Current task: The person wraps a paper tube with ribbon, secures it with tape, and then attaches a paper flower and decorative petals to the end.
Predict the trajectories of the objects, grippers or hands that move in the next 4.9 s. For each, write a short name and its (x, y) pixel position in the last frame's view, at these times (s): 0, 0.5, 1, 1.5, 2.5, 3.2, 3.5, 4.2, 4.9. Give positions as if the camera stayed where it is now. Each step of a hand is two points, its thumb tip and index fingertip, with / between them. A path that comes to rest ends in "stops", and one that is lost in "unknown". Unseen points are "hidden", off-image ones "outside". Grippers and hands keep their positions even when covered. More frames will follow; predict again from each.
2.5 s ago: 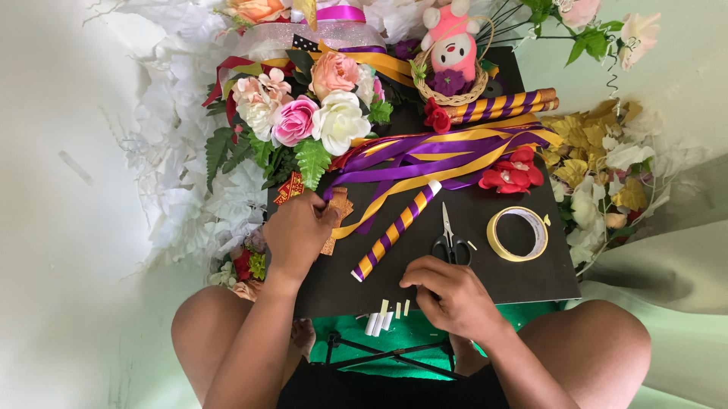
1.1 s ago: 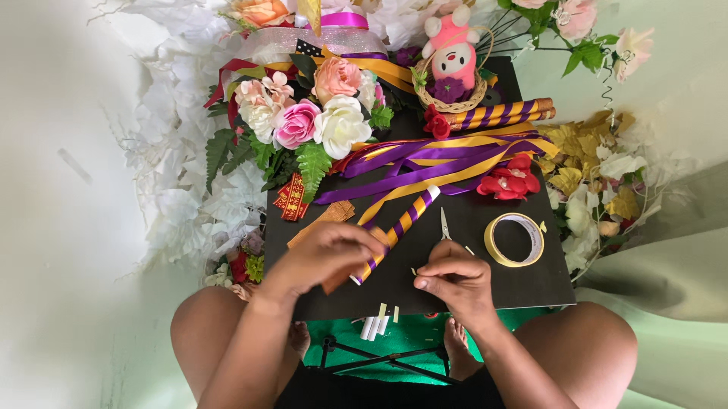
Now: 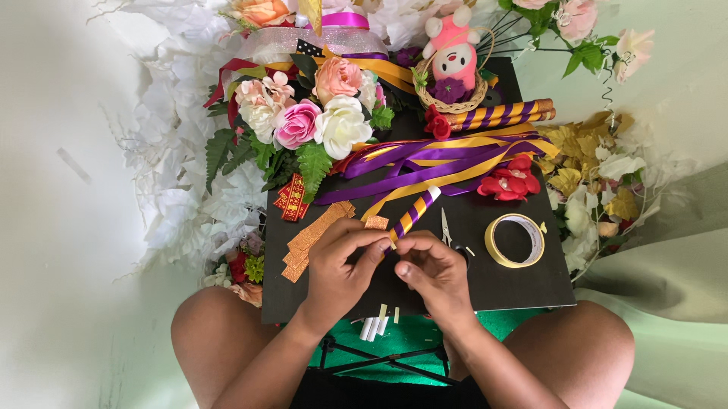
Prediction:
purple and gold striped tube: (399, 231) (399, 231) (399, 231) (399, 231) (399, 231) (404, 228) (416, 216) (417, 212) (425, 214)
orange and red patterned ribbon strip: (377, 225) (382, 230) (383, 241) (390, 259) (382, 242) (445, 232) (480, 231) (440, 217) (448, 218)
small tape piece: (392, 245) (402, 246) (411, 247) (403, 259) (391, 240) (452, 216) (499, 209) (433, 208) (424, 211)
left hand: (386, 237)/(393, 234) (392, 243)/(399, 240) (387, 250)/(401, 224) (392, 266)/(411, 230) (388, 250)/(382, 201) (411, 239)/(407, 208) (408, 232)/(409, 200) (419, 223)/(425, 203) (428, 224)/(433, 207)
right hand: (396, 265)/(397, 248) (398, 253)/(396, 249) (422, 243)/(417, 249) (410, 259)/(413, 261) (391, 265)/(395, 242) (447, 232)/(455, 225) (494, 223)/(498, 218) (440, 215)/(449, 203) (437, 211)/(446, 206)

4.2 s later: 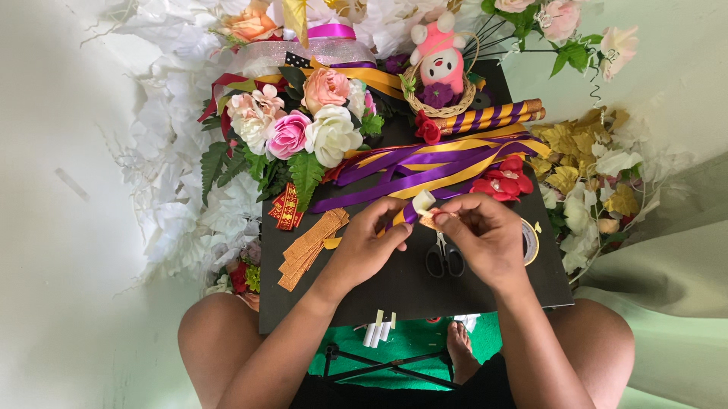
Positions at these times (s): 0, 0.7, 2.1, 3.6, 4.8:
purple and gold striped tube: (404, 217) (410, 220) (401, 245) (393, 263) (388, 268)
orange and red patterned ribbon strip: (432, 220) (439, 221) (426, 233) (431, 236) (418, 229)
left hand: (411, 228)/(417, 207) (418, 228)/(424, 211) (407, 215)/(417, 231) (417, 257)/(418, 223) (419, 253)/(417, 215)
right hand: (432, 219)/(440, 207) (429, 215)/(437, 210) (419, 231)/(421, 225) (416, 243)/(428, 219) (422, 229)/(432, 210)

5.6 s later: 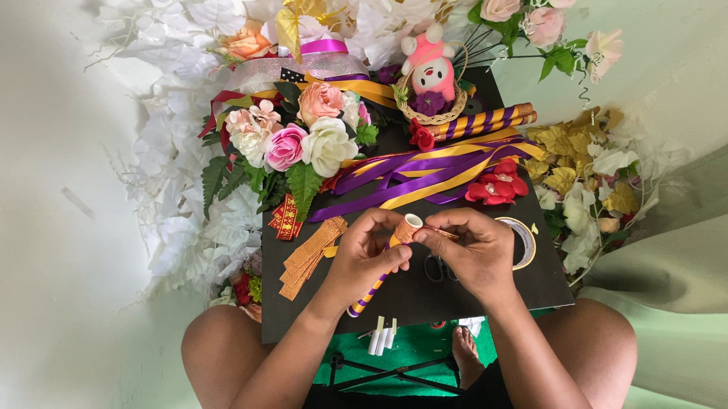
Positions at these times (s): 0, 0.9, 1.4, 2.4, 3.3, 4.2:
purple and gold striped tube: (382, 268) (381, 270) (382, 275) (381, 272) (377, 281) (353, 269)
orange and red patterned ribbon strip: (412, 232) (407, 235) (408, 236) (407, 237) (406, 240) (374, 217)
left hand: (409, 253)/(406, 222) (399, 244)/(415, 229) (397, 243)/(416, 227) (401, 242)/(419, 222) (408, 254)/(426, 237) (374, 220)/(399, 209)
right hand: (417, 233)/(428, 218) (419, 237)/(431, 219) (417, 238)/(429, 219) (419, 240)/(430, 218) (411, 245)/(417, 233) (393, 335)/(393, 329)

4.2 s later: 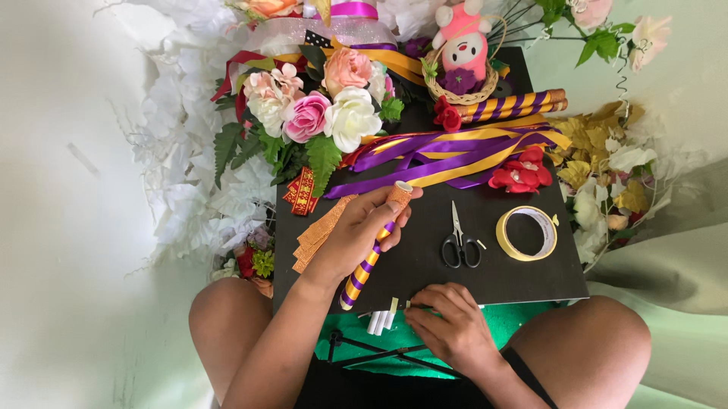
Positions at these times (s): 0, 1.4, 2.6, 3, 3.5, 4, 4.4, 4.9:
purple and gold striped tube: (373, 250) (373, 266) (369, 277) (366, 285) (379, 276) (382, 282) stops
orange and red patterned ribbon strip: (398, 198) (408, 214) (411, 216) (413, 218) (419, 228) (425, 235) stops
small tape piece: (407, 304) (427, 213) hidden hidden hidden hidden hidden hidden
left hand: (399, 200)/(424, 191) (411, 221)/(424, 217) (416, 224)/(424, 213) (416, 222)/(427, 212) (419, 231)/(439, 225) (423, 237)/(440, 247) (422, 236)/(436, 248) (424, 241)/(440, 225)
right hand: (407, 318)/(407, 312) (428, 225)/(432, 211) (420, 223)/(433, 201) (416, 224)/(421, 210) (424, 234)/(431, 221) (430, 243)/(437, 231) (432, 241)/(438, 230) (433, 236)/(441, 226)

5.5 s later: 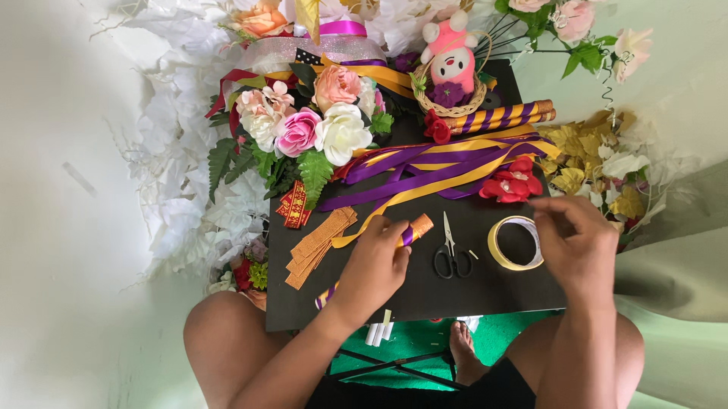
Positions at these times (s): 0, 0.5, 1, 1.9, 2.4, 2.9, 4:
purple and gold striped tube: (381, 254) (370, 244) stops
orange and red patterned ribbon strip: (421, 225) (417, 215) stops
yellow tape roll: (516, 243) (517, 240) (428, 231) (408, 259) (408, 261) (406, 261) (401, 265)
left hand: (403, 247)/(409, 229) (398, 236)/(404, 216) (447, 285)/(420, 201) (419, 287)/(428, 233) (417, 292)/(427, 235) (416, 291)/(427, 236) (418, 301)/(422, 240)
right hand: (545, 213)/(534, 204) (503, 258)/(503, 251) (445, 258)/(440, 249) (439, 253)/(439, 252) (441, 247)/(440, 253) (438, 253)/(439, 252) (428, 258)/(427, 251)

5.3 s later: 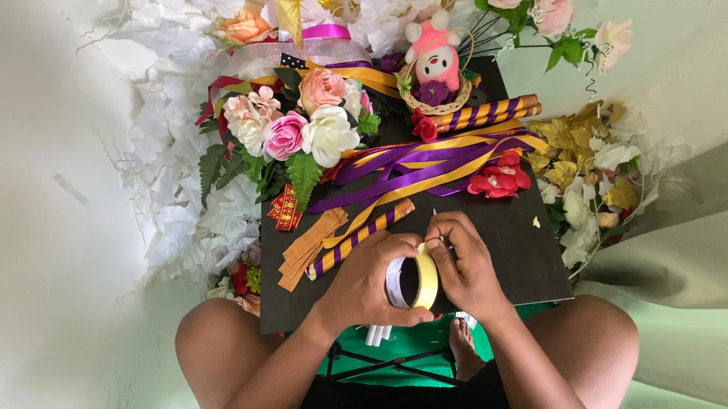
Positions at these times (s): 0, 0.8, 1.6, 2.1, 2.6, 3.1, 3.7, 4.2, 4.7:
yellow tape roll: (412, 281) (409, 285) (400, 275) (409, 295) (409, 305) (412, 307) (408, 269) (483, 231) (488, 242)
black-handled scissors: (435, 212) (435, 212) (464, 253) (464, 289) (457, 294) (458, 295) (442, 249) (455, 231) (430, 254)
wider yellow tape piece: hidden hidden hidden hidden hidden hidden hidden (381, 235) (401, 250)
left hand: (434, 316)/(423, 248) (426, 328)/(431, 250) (417, 323)/(415, 240) (416, 340)/(432, 263) (414, 352)/(435, 275) (415, 354)/(437, 276) (429, 320)/(412, 224) (381, 240)/(386, 227) (396, 258)/(408, 232)
right hand: (432, 237)/(429, 242) (443, 224)/(434, 227) (467, 269)/(450, 246) (473, 321)/(447, 295) (460, 314)/(434, 289) (466, 309)/(433, 294) (410, 272)/(421, 245) (472, 256)/(464, 226) (403, 259)/(414, 233)

